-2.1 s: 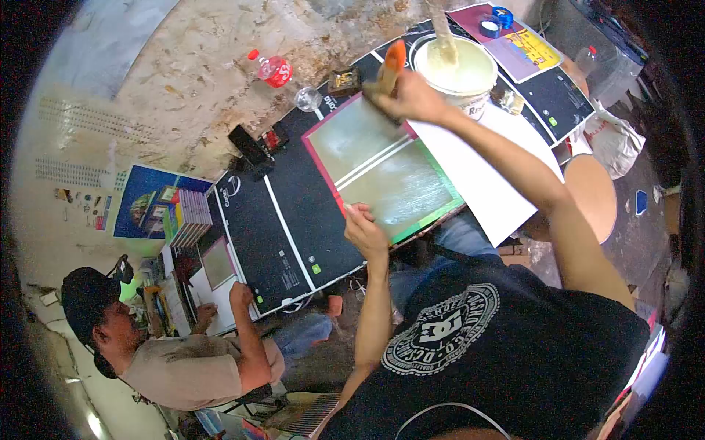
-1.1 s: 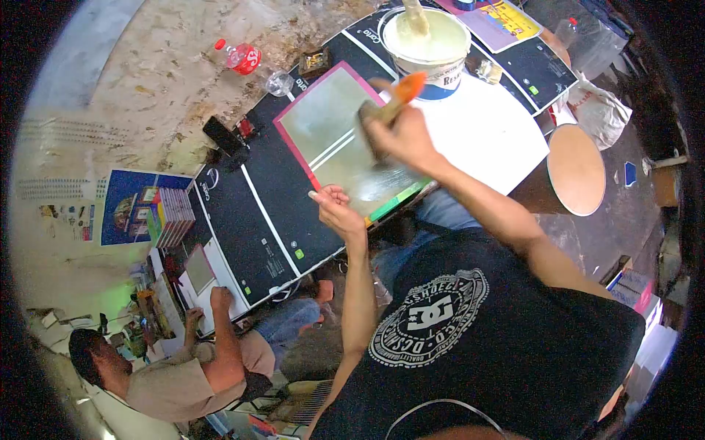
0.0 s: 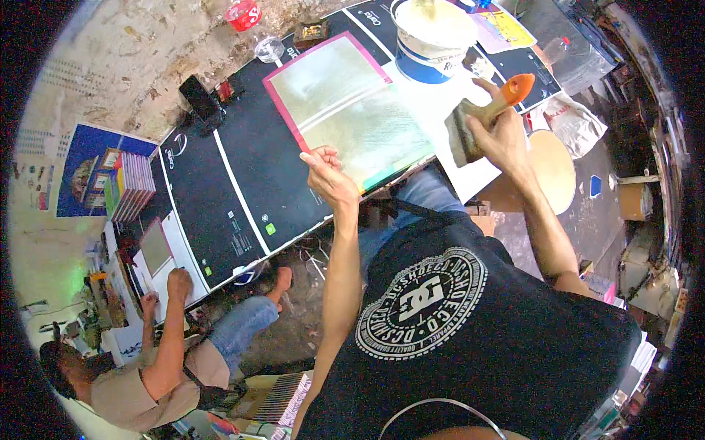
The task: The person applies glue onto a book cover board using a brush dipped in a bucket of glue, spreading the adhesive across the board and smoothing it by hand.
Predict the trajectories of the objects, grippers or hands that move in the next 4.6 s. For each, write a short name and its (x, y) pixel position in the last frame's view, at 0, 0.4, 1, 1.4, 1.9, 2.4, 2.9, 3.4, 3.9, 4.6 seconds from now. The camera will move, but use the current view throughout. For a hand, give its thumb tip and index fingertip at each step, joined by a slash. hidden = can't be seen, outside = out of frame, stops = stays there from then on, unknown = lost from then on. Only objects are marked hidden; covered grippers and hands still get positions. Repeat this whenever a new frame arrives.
wide brush with orange-tipped handle: (485, 117) (465, 81) (339, 24) (279, 61) (246, 41) (297, 119) (271, 98) (292, 120) (323, 175) (342, 185)
left hand: (302, 155)/(336, 155) (307, 150)/(337, 153) (313, 146)/(337, 153) (320, 148)/(340, 154) (313, 147)/(337, 154) (274, 43)/(286, 65) (291, 36)/(290, 69) (292, 38)/(291, 69) (291, 39)/(288, 58) (296, 41)/(286, 73)
right hand: (471, 116)/(478, 82) (444, 86)/(447, 59) (337, 29)/(335, 25) (283, 64)/(277, 64) (252, 47)/(250, 41) (313, 109)/(291, 108) (279, 101)/(267, 94) (305, 134)/(291, 119) (336, 184)/(314, 173) (347, 190)/(323, 180)

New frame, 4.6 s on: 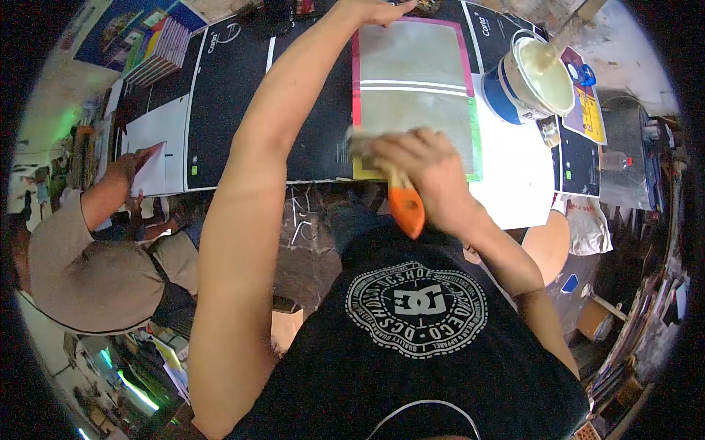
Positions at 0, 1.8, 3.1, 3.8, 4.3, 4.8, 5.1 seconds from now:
wide brush with orange-tipped handle: (391, 173) (435, 104) (442, 119) (487, 165) (554, 105) (445, 69) (525, 76)
right hand: (393, 180)/(375, 156) (436, 103)/(428, 91) (448, 131)/(433, 116) (497, 172)/(483, 166) (541, 104)/(544, 100) (438, 66)/(448, 69) (511, 73)/(518, 73)

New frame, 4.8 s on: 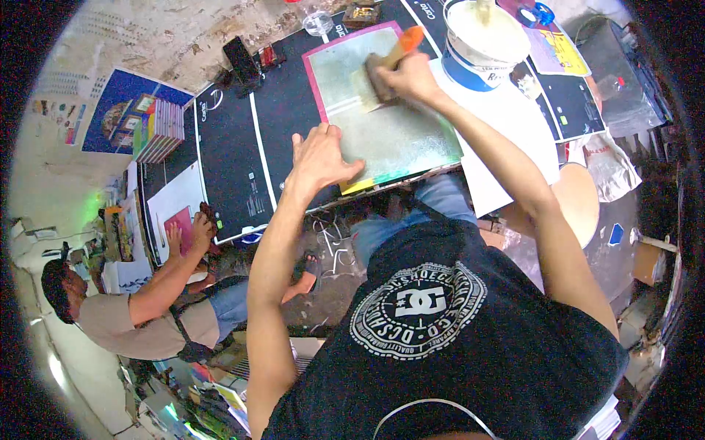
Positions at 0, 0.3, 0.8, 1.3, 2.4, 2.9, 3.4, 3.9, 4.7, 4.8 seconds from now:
wide brush with orange-tipped handle: (386, 68) (457, 40) outside (320, 3) (311, 95) (300, 131) (338, 72) (441, 56) (504, 89) (495, 63)
left hand: (360, 165)/(334, 137) (358, 164)/(333, 137) (358, 163)/(334, 134) (360, 160)/(336, 131) (295, 42)/(308, 52) (300, 38)/(310, 46) (344, 163)/(331, 140) (332, 132)/(326, 123) (335, 97)/(327, 89) (358, 121)/(349, 110)
right hand: (376, 69)/(391, 67) (440, 44)/(451, 40) outside (329, 11)/(320, 6) (326, 84)/(317, 79) (306, 136)/(301, 119) (338, 75)/(347, 66) (431, 65)/(432, 52) (504, 105)/(501, 93) (486, 74)/(492, 66)

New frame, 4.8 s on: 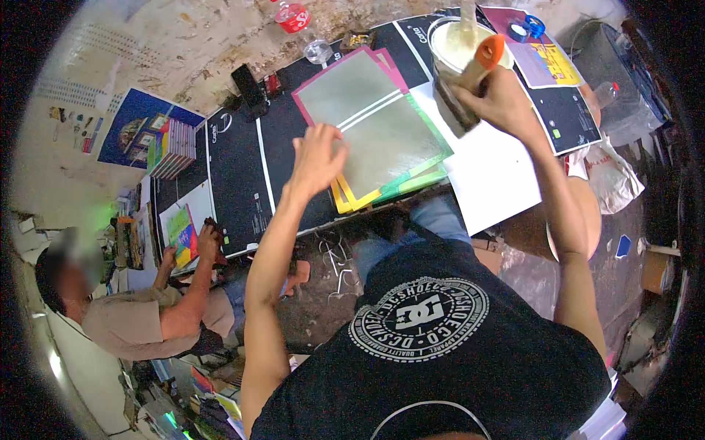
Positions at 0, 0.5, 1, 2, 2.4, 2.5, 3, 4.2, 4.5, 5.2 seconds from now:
wide brush with orange-tipped handle: (465, 84) (521, 147) (563, 222) (328, 81) (399, 64) (396, 64) (461, 117) (588, 189) (595, 108) (468, 48)
grey book cover board with colorful edges: (369, 115) (368, 118) (366, 117) (350, 125) (351, 126) (352, 126) (345, 127) (272, 184) stops
grey book cover board with colorful edges: hidden hidden hidden (356, 124) (356, 124) (356, 124) (356, 124) (365, 119) stops
left hand: (345, 147)/(337, 137) (373, 175)/(362, 171) (479, 153)/(450, 145) (299, 129)/(302, 131) (299, 131)/(303, 132) (300, 131)/(304, 132) (297, 134)/(300, 136) (355, 157)/(333, 104) (353, 149)/(337, 112) (294, 314)/(292, 319)
right hand: (456, 96)/(464, 87) (515, 143)/(526, 121) (573, 216)/(585, 206) (321, 79)/(329, 53) (387, 62)/(395, 38) (382, 66)/(390, 41) (457, 111)/(468, 86) (597, 182)/(604, 169) (598, 114)/(601, 106) (463, 47)/(465, 40)

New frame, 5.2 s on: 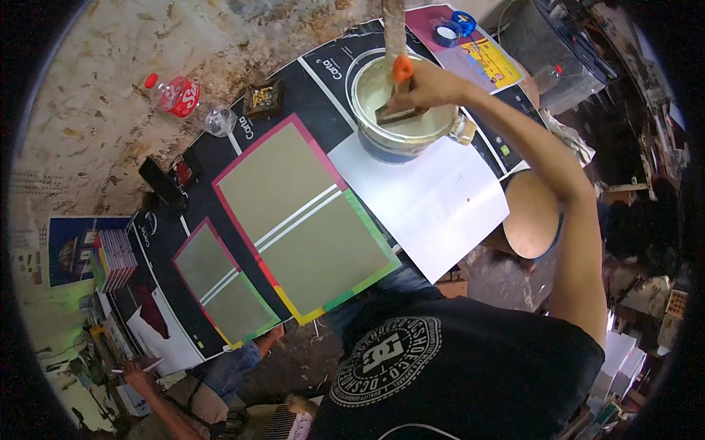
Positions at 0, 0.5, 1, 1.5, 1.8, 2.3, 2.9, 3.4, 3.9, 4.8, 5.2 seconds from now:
wide brush with orange-tipped handle: (401, 99) (440, 46) (426, 98) (425, 73) (429, 56) (271, 111) (288, 172) (331, 246) (564, 193) (395, 189) (301, 191)
left hand: (290, 386)/(290, 389) (307, 359)/(309, 360) (305, 357)/(307, 357) (310, 364)/(315, 361) (288, 387)/(287, 376) (276, 292)/(277, 281) (269, 295)/(274, 279) (250, 313)/(260, 284) (379, 222)/(359, 211) (217, 293)/(243, 277) (252, 298)/(270, 287)
right hand: (395, 103)/(395, 86) (434, 19)/(441, 22) (416, 91)/(423, 78) (409, 53)/(419, 56) (405, 42)/(418, 43) (239, 128)/(261, 107) (269, 170)/(282, 166) (330, 250)/(325, 241) (584, 199)/(577, 182) (387, 176)/(393, 149) (284, 192)/(283, 164)

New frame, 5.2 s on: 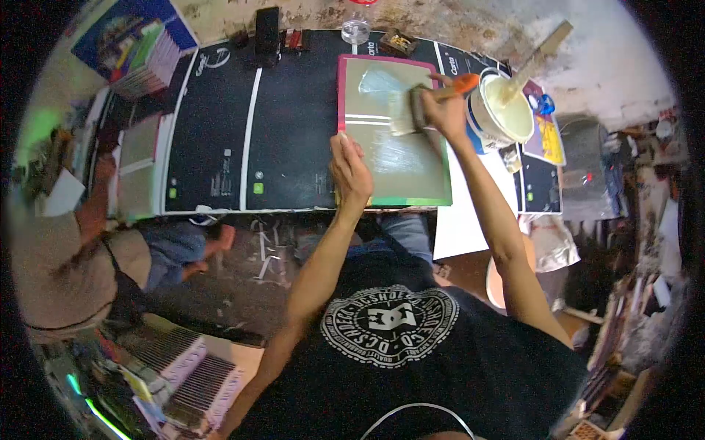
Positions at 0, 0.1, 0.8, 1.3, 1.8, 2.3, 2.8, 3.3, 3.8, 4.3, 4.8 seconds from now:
wide brush with orange-tipped handle: (432, 101) (454, 106) (497, 166) (446, 187) (523, 151) (480, 190) (445, 109) (476, 117) (508, 161) (489, 176) (407, 67)
left hand: (342, 137)/(355, 145) (338, 138)/(353, 146) (334, 141)/(347, 145) (330, 141)/(350, 147) (325, 142)/(348, 147) (327, 142)/(351, 147) (343, 136)/(358, 147) stops
right hand: (423, 92)/(432, 78) (446, 93)/(455, 80) (487, 152)/(495, 140) (457, 197)/(437, 192) (504, 146)/(507, 137) (477, 181)/(480, 183) (437, 106)/(445, 101) (460, 109)/(470, 110) (496, 150)/(498, 152) (482, 169)/(484, 177) (399, 74)/(406, 71)

